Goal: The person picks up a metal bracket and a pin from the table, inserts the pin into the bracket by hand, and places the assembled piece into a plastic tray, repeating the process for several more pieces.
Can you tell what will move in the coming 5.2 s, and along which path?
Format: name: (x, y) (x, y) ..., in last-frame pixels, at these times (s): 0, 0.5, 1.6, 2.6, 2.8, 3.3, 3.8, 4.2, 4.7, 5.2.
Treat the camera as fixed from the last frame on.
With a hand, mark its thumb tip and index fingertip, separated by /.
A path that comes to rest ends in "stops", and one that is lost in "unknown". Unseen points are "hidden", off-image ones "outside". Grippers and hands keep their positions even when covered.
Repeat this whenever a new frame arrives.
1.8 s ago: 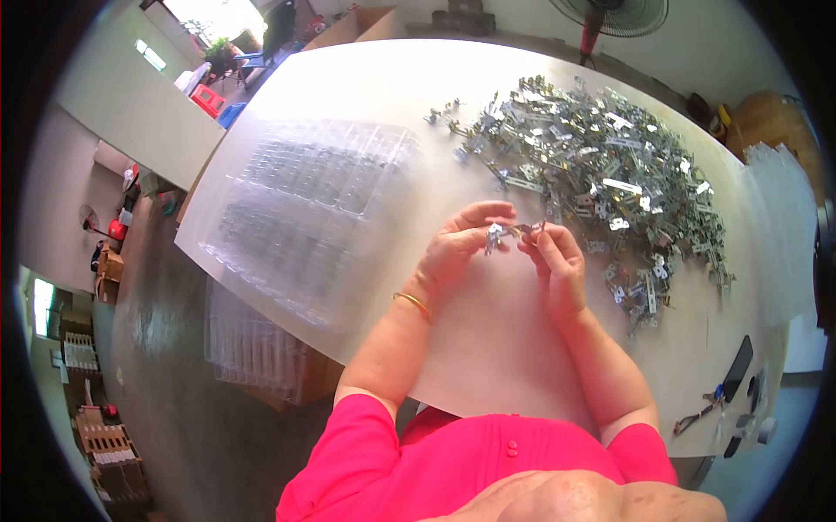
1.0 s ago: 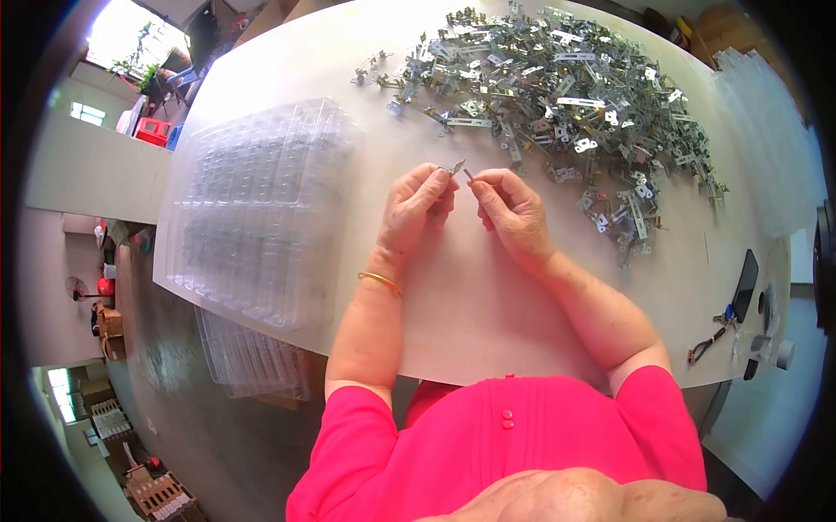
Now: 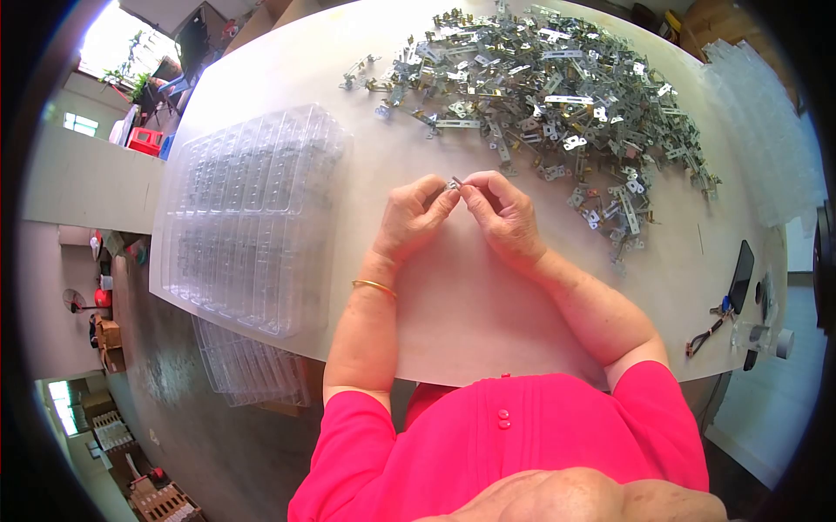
slotted metal bracket: (451, 187) (437, 170) (456, 192) (451, 165) (450, 166) (454, 174) (458, 176) (461, 184) (408, 177) (146, 239)
small metal pin: (457, 181) (464, 171) (458, 183) (477, 158) (462, 168) (457, 182) (476, 160) (484, 161) (486, 162) (457, 186)
left hand: (454, 195)/(449, 200) (423, 170)/(436, 188) (464, 208)/(453, 210) (441, 184)/(441, 185) (446, 181)/(439, 174) (451, 182)/(445, 173) (450, 194)/(451, 193) (456, 200)/(448, 189) (426, 186)/(416, 183) (152, 245)/(152, 248)
right hand: (465, 194)/(465, 188) (470, 183)/(467, 184) (467, 190)/(460, 182) (483, 171)/(480, 161) (471, 185)/(467, 176) (464, 192)/(462, 187) (486, 171)/(478, 161) (491, 170)/(481, 162) (490, 173)/(480, 164) (462, 193)/(454, 189)

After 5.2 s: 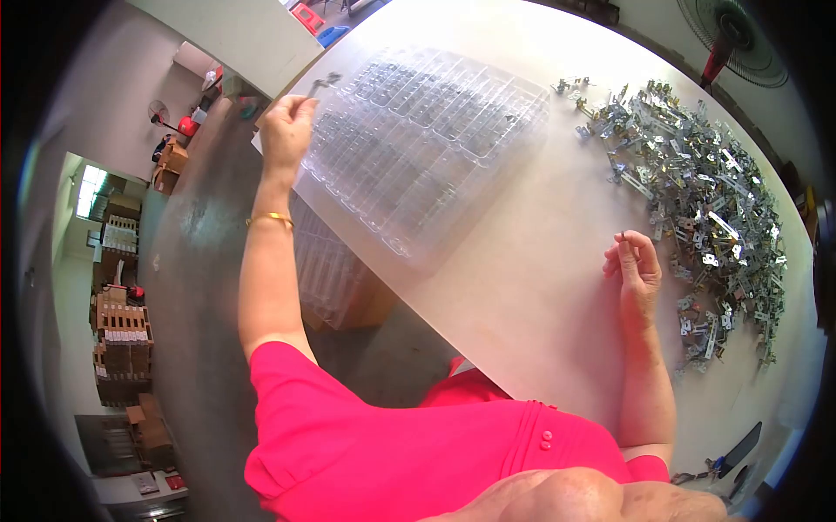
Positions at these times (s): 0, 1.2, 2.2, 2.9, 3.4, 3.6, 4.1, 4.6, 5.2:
slotted metal bracket: (317, 89) hidden (318, 127) stops
small metal pin: (622, 236) (611, 239) (575, 270) (576, 265) (587, 268) (626, 245) (640, 229) (629, 229) (631, 230)
slotted metal bracket: hidden hidden hidden (625, 147) (642, 182) (628, 182) (622, 216) (617, 216) (617, 222)
left hand: (313, 99)/(309, 102) (307, 117)/(302, 119) (602, 154)/(592, 145) (624, 151)/(626, 142) (639, 182)/(650, 173) (629, 179)/(634, 181) (621, 216)/(619, 222) (611, 215)/(611, 216) (611, 222)/(609, 222)
right hand: (622, 245)/(618, 237) (614, 248)/(610, 241) (586, 277)/(586, 274) (587, 274)/(587, 269) (598, 275)/(596, 269) (629, 255)/(625, 248) (641, 242)/(635, 237) (631, 243)/(631, 239) (631, 242)/(636, 235)

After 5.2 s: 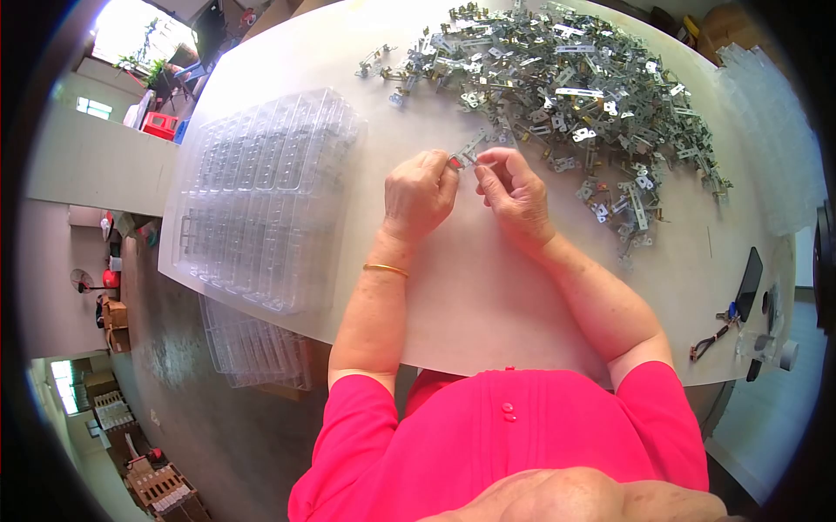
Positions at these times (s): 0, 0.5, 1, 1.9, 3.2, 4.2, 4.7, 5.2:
small metal pin: (472, 161) (471, 163) (486, 148) (475, 158) (473, 169) (460, 165) (463, 169) (462, 172)
slotted metal bracket: (455, 162) (463, 169) (455, 160) (463, 162) (447, 183) (441, 159) (449, 164) (461, 172)
left hand: (448, 166)/(446, 167) (458, 172)/(457, 173) (452, 164)/(459, 171) (450, 167)/(452, 167) (440, 165)/(463, 183) (443, 157)/(458, 167) (445, 165)/(445, 167) (457, 176)/(451, 174)
right hand: (478, 171)/(481, 161) (478, 172)/(477, 169) (487, 162)/(487, 160) (484, 165)/(479, 161) (483, 176)/(481, 171) (468, 180)/(464, 172) stops

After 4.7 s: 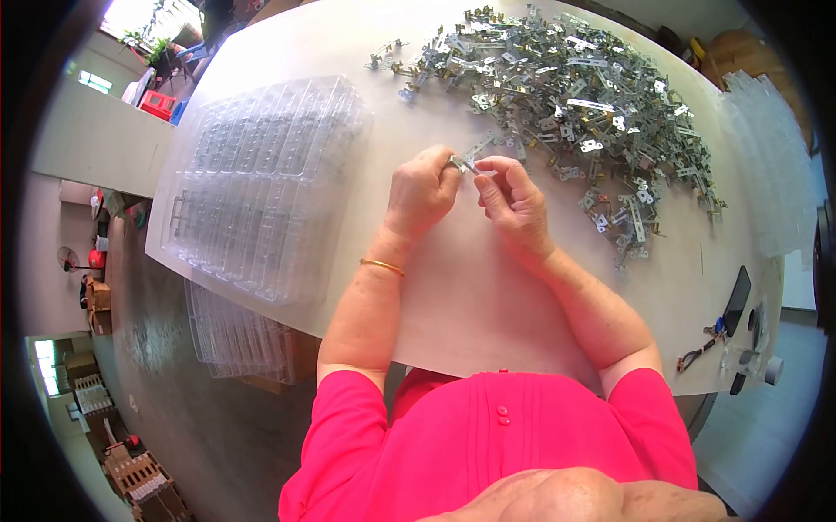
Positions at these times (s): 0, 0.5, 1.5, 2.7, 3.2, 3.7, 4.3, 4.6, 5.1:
small metal pin: (473, 170) (472, 173) (476, 163) (477, 168) (504, 148) (478, 158) (474, 171) (500, 147) (506, 144)
slotted metal bracket: (458, 163) (469, 172) (457, 163) (470, 174) (487, 167) (468, 144) (475, 149) (489, 162) (493, 163)
left hand: (454, 164)/(454, 166) (464, 176)/(458, 174) (455, 160)/(462, 171) (467, 174)/(463, 171) (470, 185)/(485, 179) (470, 168)/(468, 140) (472, 174)/(469, 143) (476, 189)/(484, 163) (482, 185)/(472, 171)
right hand: (478, 182)/(479, 169) (477, 181)/(476, 174) (482, 173)/(480, 170) (484, 174)/(482, 167) (506, 156)/(503, 149) (486, 172)/(486, 163) (482, 178)/(483, 172) (508, 155)/(507, 145) (514, 153)/(506, 147)

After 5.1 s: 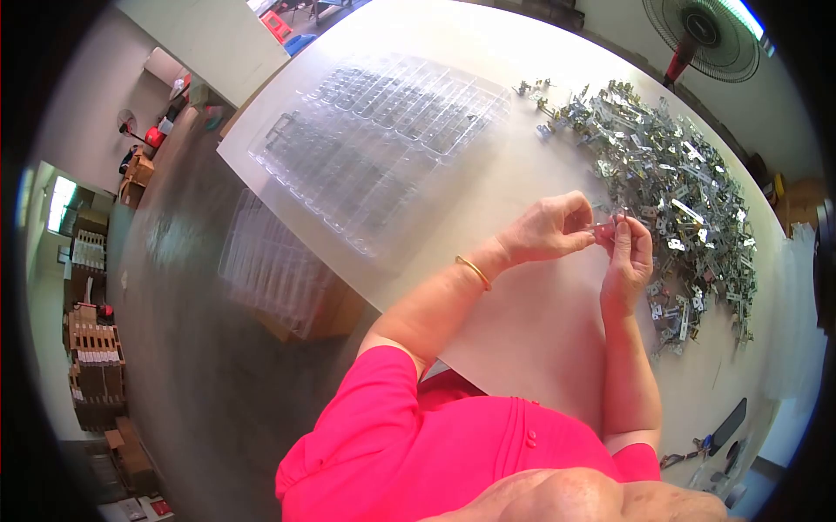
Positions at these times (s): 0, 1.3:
small metal pin: (620, 215) (562, 230)
slotted metal bracket: (605, 226) (327, 49)
left hand: (590, 240)/(586, 225) (319, 60)/(311, 66)
right hand: (623, 225)/(619, 218) (568, 239)/(568, 234)

